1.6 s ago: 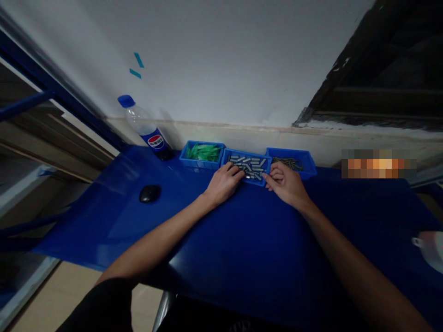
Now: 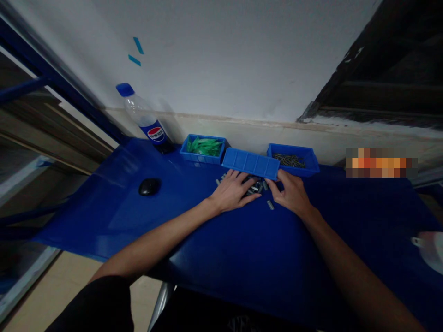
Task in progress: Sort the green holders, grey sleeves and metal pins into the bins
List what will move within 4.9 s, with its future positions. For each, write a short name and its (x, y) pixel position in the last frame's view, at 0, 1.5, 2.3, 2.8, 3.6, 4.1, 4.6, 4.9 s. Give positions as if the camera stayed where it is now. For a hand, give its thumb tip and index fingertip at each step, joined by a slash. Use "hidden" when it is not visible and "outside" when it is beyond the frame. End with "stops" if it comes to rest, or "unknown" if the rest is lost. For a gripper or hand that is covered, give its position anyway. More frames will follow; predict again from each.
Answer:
blue plastic bin: (251, 164) (249, 153) stops
blue plastic bin: (294, 160) (277, 167) (237, 166) (251, 169) (289, 162) (287, 151) (296, 158) (292, 158)
left hand: (260, 197)/(257, 182) (271, 186)/(255, 146) (238, 180)/(227, 142) (263, 184)/(248, 135) (276, 156)/(273, 129) (257, 171)/(260, 159) (258, 173)/(263, 159) (261, 173)/(266, 159)
right hand: (269, 181)/(270, 183) (275, 182)/(287, 183) (253, 183)/(265, 167) (270, 175)/(267, 165) (281, 182)/(283, 188) (294, 171)/(291, 171) (299, 172)/(290, 162) (290, 174)/(284, 162)

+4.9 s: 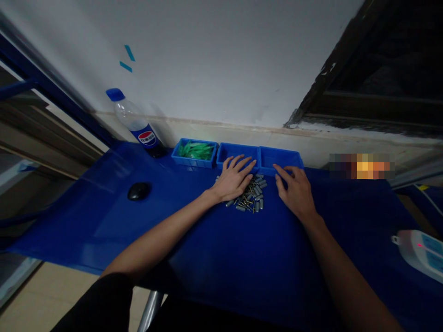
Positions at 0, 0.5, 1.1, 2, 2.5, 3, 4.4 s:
blue plastic bin: (195, 153) (195, 153) (195, 153) (193, 154) (194, 162) (226, 168) (213, 166)
left hand: (252, 176)/(256, 162) (248, 175)/(255, 164) (239, 178)/(245, 170) (196, 173)/(198, 178) (202, 177)/(211, 162) (236, 195)/(220, 149) (218, 177)/(207, 147)
right hand: (279, 176)/(274, 165) (278, 175)/(275, 167) (274, 175)/(274, 167) (206, 164)/(204, 165) (215, 176)/(217, 174) unknown

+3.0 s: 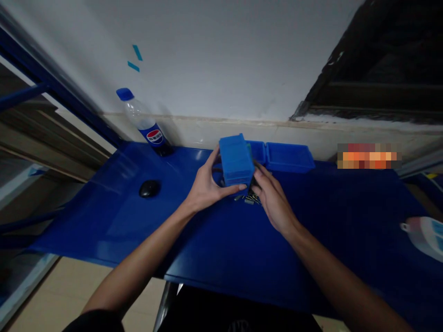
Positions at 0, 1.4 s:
blue plastic bin: (236, 161) (222, 160)
left hand: (247, 188)/(228, 144) (227, 171)/(215, 142)

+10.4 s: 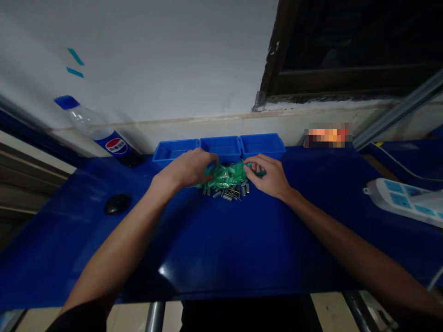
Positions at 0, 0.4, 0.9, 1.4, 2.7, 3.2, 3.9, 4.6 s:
green holder in clear packet: hidden hidden hidden (201, 168) (221, 161) (182, 150) (185, 153) hidden
green holder in clear packet: hidden hidden hidden hidden hidden hidden (200, 176) (218, 166)
left hand: (210, 176)/(217, 167) (203, 181)/(214, 169) (188, 165)/(205, 157) (197, 163)/(211, 155) (215, 167)/(211, 162) (179, 149)/(179, 144) (189, 185)/(194, 179) (213, 170)/(217, 164)
right hand: (246, 168)/(242, 167) (240, 168)/(238, 172) (232, 159)/(234, 168) (236, 160)/(235, 167) (228, 158)/(231, 151) (231, 157)/(231, 154) (231, 160)/(230, 157) (223, 173)/(224, 170)

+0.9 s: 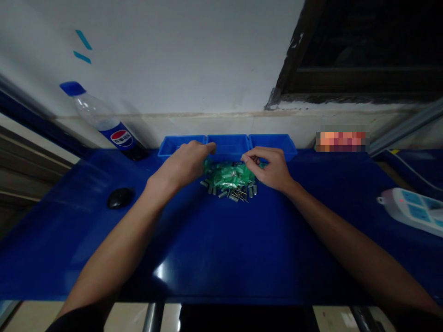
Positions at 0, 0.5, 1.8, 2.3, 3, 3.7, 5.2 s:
green holder in clear packet: hidden (209, 165) (232, 159) (190, 145) (192, 149) hidden hidden
green holder in clear packet: hidden hidden hidden hidden (206, 173) (228, 165) hidden
left hand: (196, 162)/(214, 154) (206, 160)/(220, 152) (227, 165)/(222, 160) (187, 144)/(188, 139) (196, 181)/(200, 176) (223, 168)/(227, 162) (199, 133)/(200, 133)
right hand: (244, 158)/(245, 167) (247, 159)/(246, 166) (241, 156)/(244, 149) (243, 156)/(243, 152) (243, 159)/(241, 156) (234, 172)/(234, 169) (235, 166)/(236, 168)

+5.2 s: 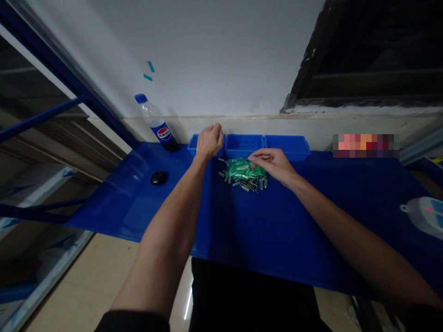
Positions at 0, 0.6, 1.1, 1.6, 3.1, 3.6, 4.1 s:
green holder in clear packet: hidden (231, 163) (239, 156) (240, 155) (210, 139) (210, 139) hidden
green holder in clear packet: hidden hidden hidden hidden (241, 160) (245, 152) (226, 139)
left hand: (220, 132)/(220, 133) (227, 163)/(232, 160) (230, 151)/(232, 153) (235, 154)/(234, 155) (230, 157)/(236, 155) (241, 153)/(242, 147) (226, 143)/(227, 135)

